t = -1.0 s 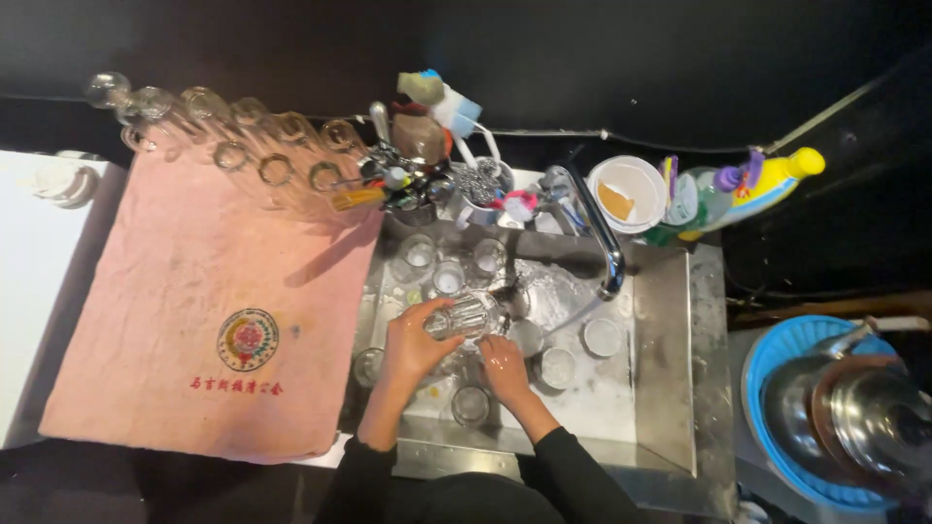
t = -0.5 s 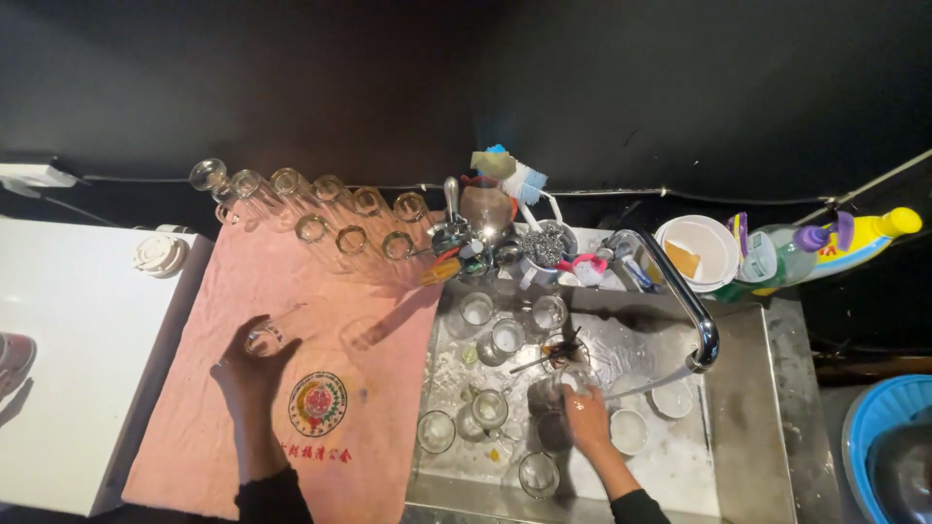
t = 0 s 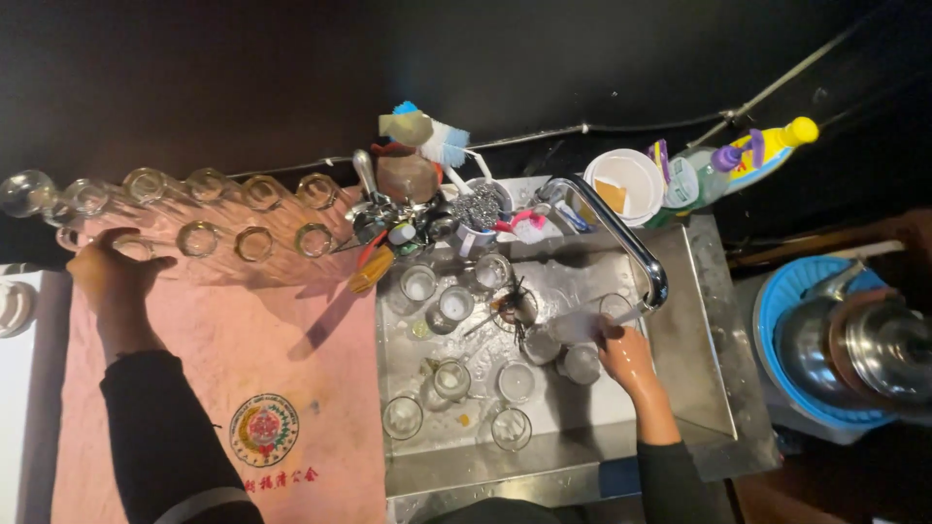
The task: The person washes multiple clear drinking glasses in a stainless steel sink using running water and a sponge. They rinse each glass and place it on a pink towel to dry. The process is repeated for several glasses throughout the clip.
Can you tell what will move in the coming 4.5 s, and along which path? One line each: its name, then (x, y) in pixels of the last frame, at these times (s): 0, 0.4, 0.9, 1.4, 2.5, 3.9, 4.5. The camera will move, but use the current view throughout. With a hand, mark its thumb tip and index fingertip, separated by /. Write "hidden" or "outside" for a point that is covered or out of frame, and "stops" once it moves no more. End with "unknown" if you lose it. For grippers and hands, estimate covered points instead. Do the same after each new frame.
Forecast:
tall clear faceted drinking glass: (603, 319) (603, 332) (585, 370) (594, 322) (581, 322) (628, 382) (595, 363)
left hand: (177, 258)/(138, 233) (187, 237)/(107, 224) (487, 335)/(465, 321) (565, 315)/(567, 325) (560, 329)/(576, 307) (615, 313)/(603, 310) (556, 329)/(590, 345)
right hand: (595, 338)/(593, 326) (593, 346)/(592, 334) (574, 335)/(585, 340) (588, 345)/(581, 320) (574, 334)/(564, 328) (598, 353)/(600, 306) (585, 328)/(592, 296)

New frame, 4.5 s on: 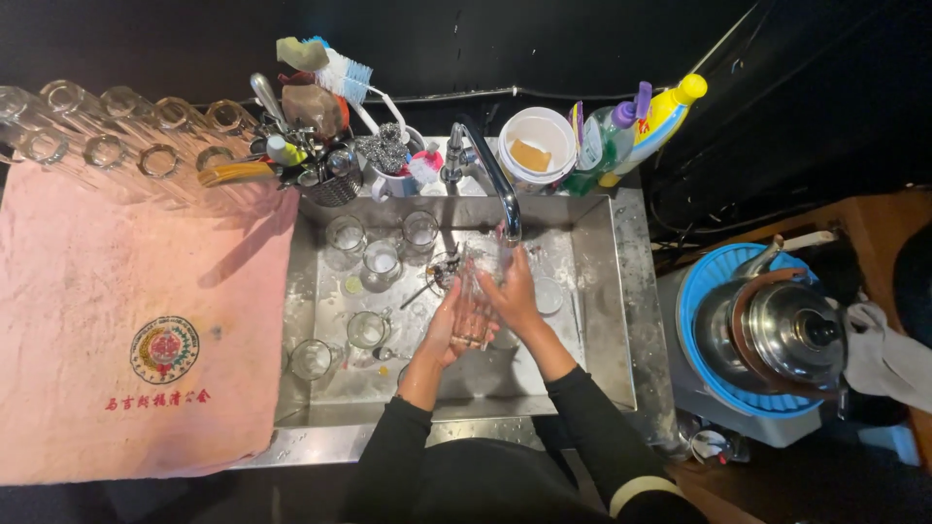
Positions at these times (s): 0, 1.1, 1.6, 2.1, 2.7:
tall clear faceted drinking glass: (473, 303) (487, 276) (496, 305) (497, 326) (495, 292)
left hand: (453, 276)/(488, 297) (404, 305)/(398, 293) (505, 283)/(485, 286) (500, 261)/(493, 275) (486, 280)/(473, 261)
right hand: (476, 273)/(487, 244) (485, 281)/(498, 281) (485, 254)/(499, 246) (479, 305)/(510, 257) (509, 263)/(511, 247)

